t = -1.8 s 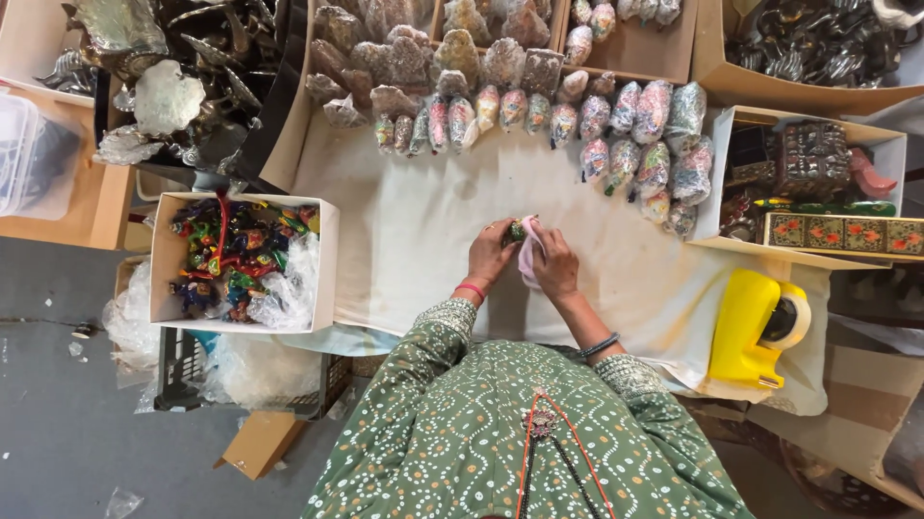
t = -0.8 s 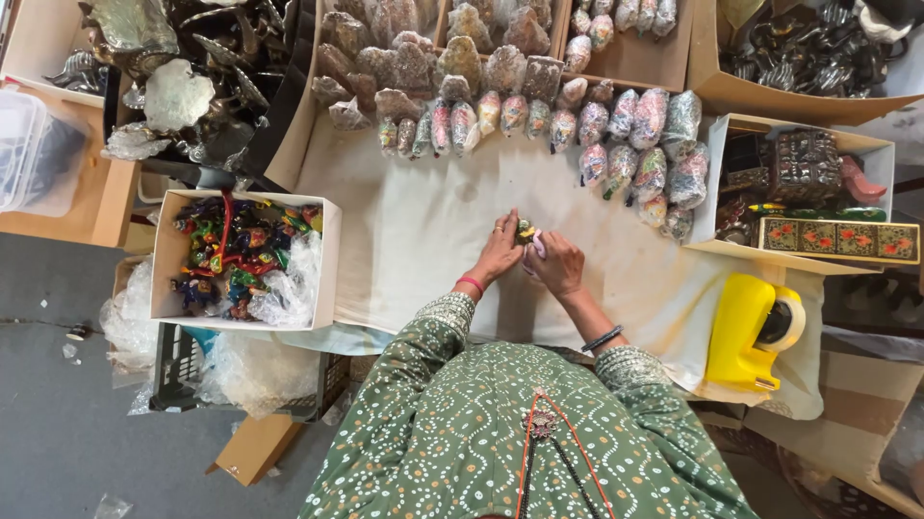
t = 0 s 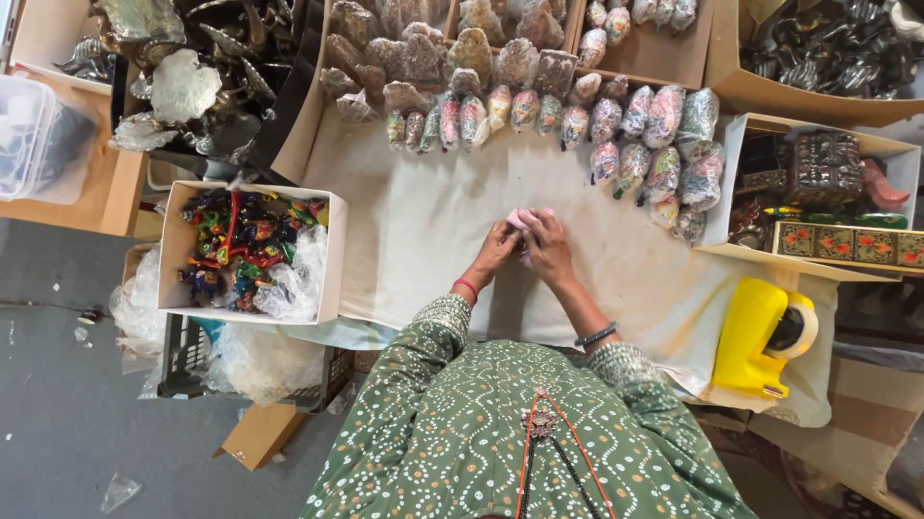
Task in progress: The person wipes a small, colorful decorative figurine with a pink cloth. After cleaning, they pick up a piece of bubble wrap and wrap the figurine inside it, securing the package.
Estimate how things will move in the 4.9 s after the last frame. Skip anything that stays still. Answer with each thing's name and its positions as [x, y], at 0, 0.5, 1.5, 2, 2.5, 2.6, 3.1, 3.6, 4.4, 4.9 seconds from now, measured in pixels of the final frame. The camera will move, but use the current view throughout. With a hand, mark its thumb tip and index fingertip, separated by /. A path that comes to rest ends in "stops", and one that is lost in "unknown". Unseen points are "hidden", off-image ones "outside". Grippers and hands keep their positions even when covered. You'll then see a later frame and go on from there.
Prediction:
small green and gold figurine: [524, 226] [519, 226] [520, 223] [520, 225] [499, 228] [499, 225] [504, 224] [506, 227] [514, 233] [515, 254]
pink cloth: [523, 226] [529, 239] [534, 251] [538, 263] [509, 234] [512, 238] [532, 280] [522, 241] [526, 261] [539, 274]
left hand: [521, 231]/[524, 219] [517, 233]/[517, 210] [521, 228]/[519, 206] [519, 230]/[520, 209] [489, 224]/[499, 212] [499, 228]/[497, 213] [493, 225]/[498, 214] [501, 229]/[503, 215] [501, 226]/[505, 225] [515, 245]/[508, 243]
right hand: [525, 230]/[521, 212] [530, 238]/[532, 217] [541, 236]/[543, 230] [540, 252]/[541, 242] [511, 220]/[509, 205] [514, 221]/[513, 207] [532, 271]/[528, 257] [522, 222]/[516, 211] [534, 246]/[533, 228] [529, 261]/[537, 246]

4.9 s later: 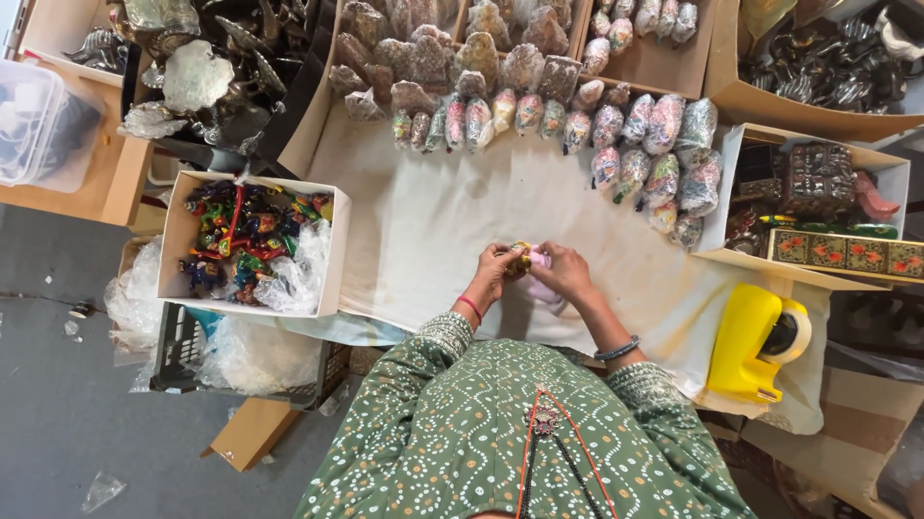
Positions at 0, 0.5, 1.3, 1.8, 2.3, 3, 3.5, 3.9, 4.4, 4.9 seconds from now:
small green and gold figurine: [518, 257] [520, 236] [515, 231] [518, 241] [512, 231] [519, 240] [539, 241] [527, 238] [520, 239] [521, 249]
pink cloth: [543, 277] [526, 275] [548, 280] [521, 267] [517, 266] [531, 252] [549, 256] [539, 250] [547, 264] [540, 257]
left hand: [518, 248]/[511, 246] [512, 234]/[503, 237] [502, 225]/[513, 218] [507, 230]/[520, 233] [498, 222]/[515, 218] [509, 223]/[535, 234] [529, 229]/[537, 255] [514, 225]/[530, 246] [498, 219]/[524, 237] [510, 227]/[523, 242]
right hand: [533, 264]/[540, 249] [525, 261]/[522, 241] [556, 267]/[555, 254] [516, 256]/[524, 237] [521, 260]/[522, 237] [530, 247]/[535, 222] [564, 227]/[564, 225] [521, 252]/[539, 226] [540, 260]/[551, 250] [523, 265]/[536, 238]

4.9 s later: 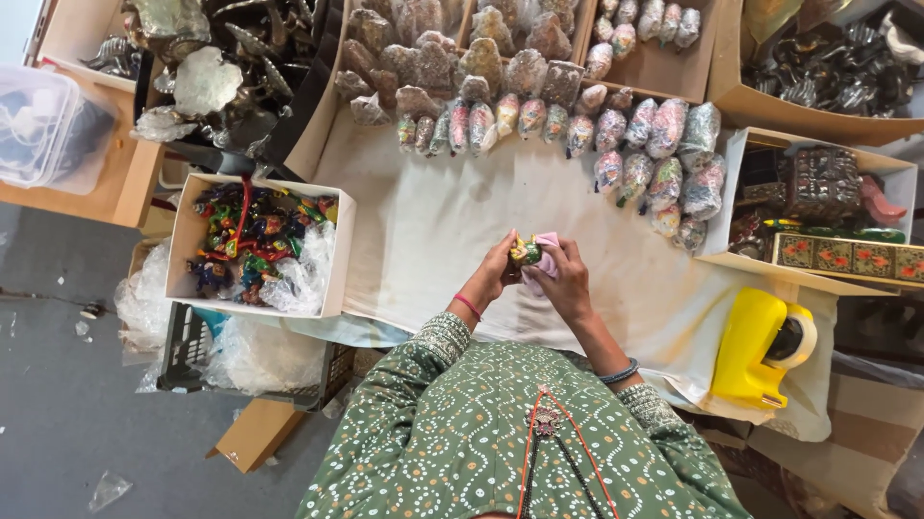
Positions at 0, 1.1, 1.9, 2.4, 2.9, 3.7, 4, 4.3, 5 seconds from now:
small green and gold figurine: [524, 252] [524, 249] [535, 238] [534, 201] [548, 211] [564, 215] stops
pink cloth: [543, 259] [559, 277] [548, 244] [588, 303] [598, 303] [639, 297] [654, 306] [718, 381] [696, 332]
left hand: [513, 230]/[526, 244] [513, 236]/[521, 239] [534, 240]/[537, 228] [528, 211]/[522, 200] [541, 230]/[527, 216] [511, 273]/[514, 269] [512, 302]/[516, 302] [512, 355]/[516, 355] [342, 254]/[340, 246]
right hand: [526, 268]/[539, 241] [555, 277]/[554, 256] [537, 251]/[541, 227] [584, 289]/[590, 280] [593, 291]/[600, 279] [600, 313]/[635, 283] [642, 315]/[648, 295] [694, 392]/[705, 371] [644, 282]/[664, 276]

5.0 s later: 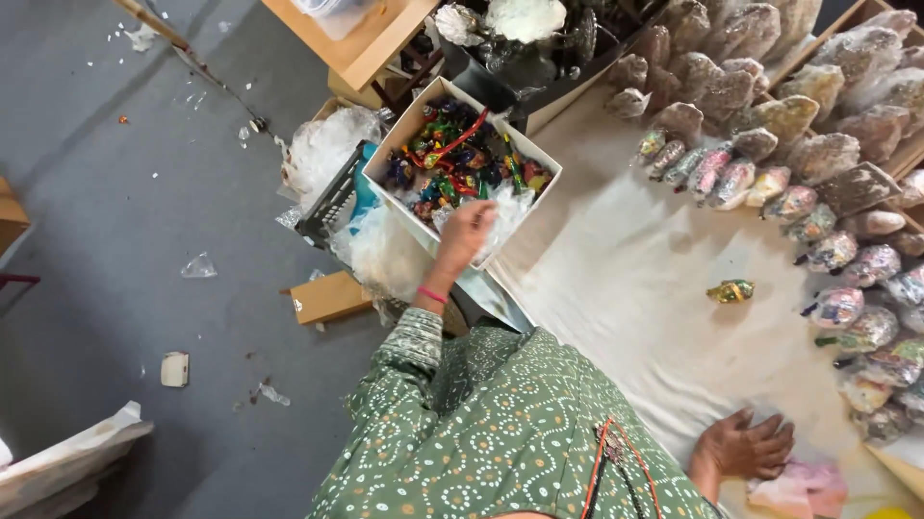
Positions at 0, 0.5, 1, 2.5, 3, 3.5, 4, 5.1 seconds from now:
piece of bubble wrap: [502, 216] [494, 215] [486, 213] [622, 252] [666, 312] [653, 315] [696, 341] [701, 345]
left hand: [492, 212]/[494, 204] [528, 217]/[515, 200] [484, 173]/[496, 173] [497, 231]/[480, 238] [639, 295]/[652, 293] [635, 275]/[642, 281] [672, 299]/[660, 306] [597, 236]/[600, 258]
right hand: [750, 409]/[776, 417] [746, 416]/[768, 424] [743, 399]/[768, 398] [659, 264]/[652, 261] [699, 327]/[696, 323] [771, 381]/[761, 378] [740, 353]/[741, 349] [771, 360]/[768, 355]

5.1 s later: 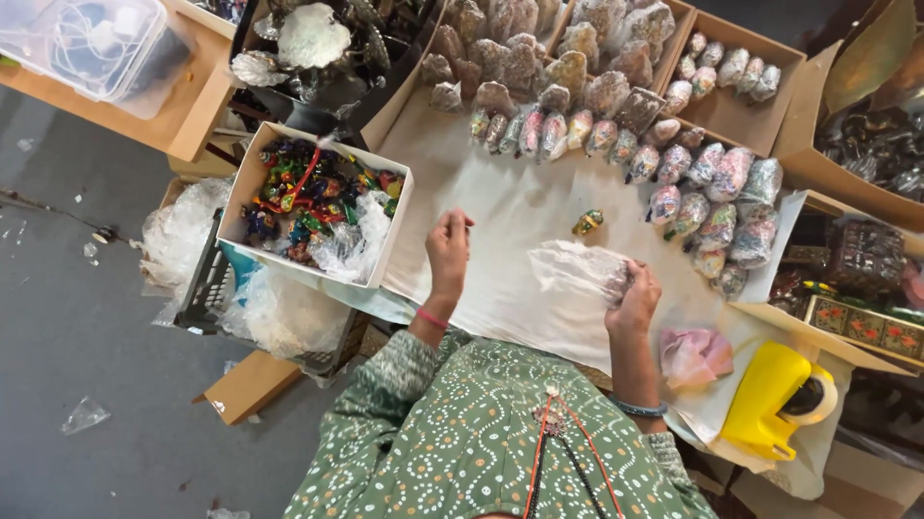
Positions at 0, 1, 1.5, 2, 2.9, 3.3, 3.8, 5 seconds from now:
small green and gold figurine: [588, 223] [588, 223] [588, 223] [588, 223] [576, 224] [573, 226] [574, 236] [565, 256]
piece of bubble wrap: [580, 271] [545, 273] [583, 257] [590, 237] [569, 235] [566, 235] [567, 245] [568, 250]
left hand: [459, 210]/[470, 229] [533, 263]/[533, 267] [554, 249]/[571, 224] [556, 238]/[581, 197] [552, 244]/[571, 207] [556, 233]/[560, 215] [555, 262]/[565, 228] [551, 238]/[568, 244]
right hand: [635, 261]/[631, 258] [566, 272]/[564, 268] [594, 274]/[606, 249] [598, 253]/[624, 230] [579, 250]/[587, 216] [569, 255]/[578, 222] [569, 267]/[576, 222] [588, 275]/[586, 271]

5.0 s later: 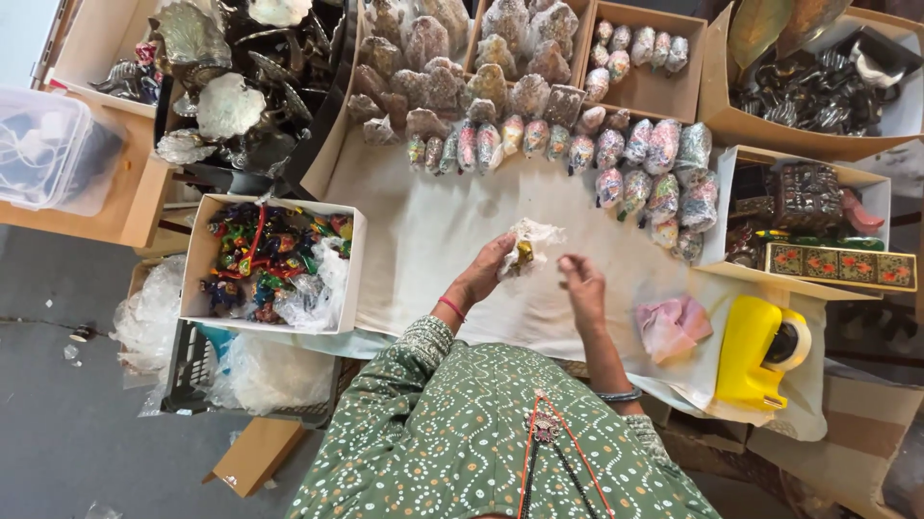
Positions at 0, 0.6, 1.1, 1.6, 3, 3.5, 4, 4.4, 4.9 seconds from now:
left hand: [511, 235]/[529, 237] [518, 244]/[529, 247] [512, 239]/[530, 243] [516, 244]/[527, 244] [518, 245]/[526, 241] [521, 255]/[533, 245] [520, 248]/[527, 246] [517, 237]/[517, 230] [514, 239]/[522, 237]
right hand: [558, 263]/[557, 259] [537, 258]/[546, 251] [544, 260]/[537, 255] [538, 258]/[541, 251] [533, 260]/[536, 254] [531, 256]/[536, 242] [527, 256]/[528, 243] [532, 259]/[542, 246] [519, 273]/[516, 266]

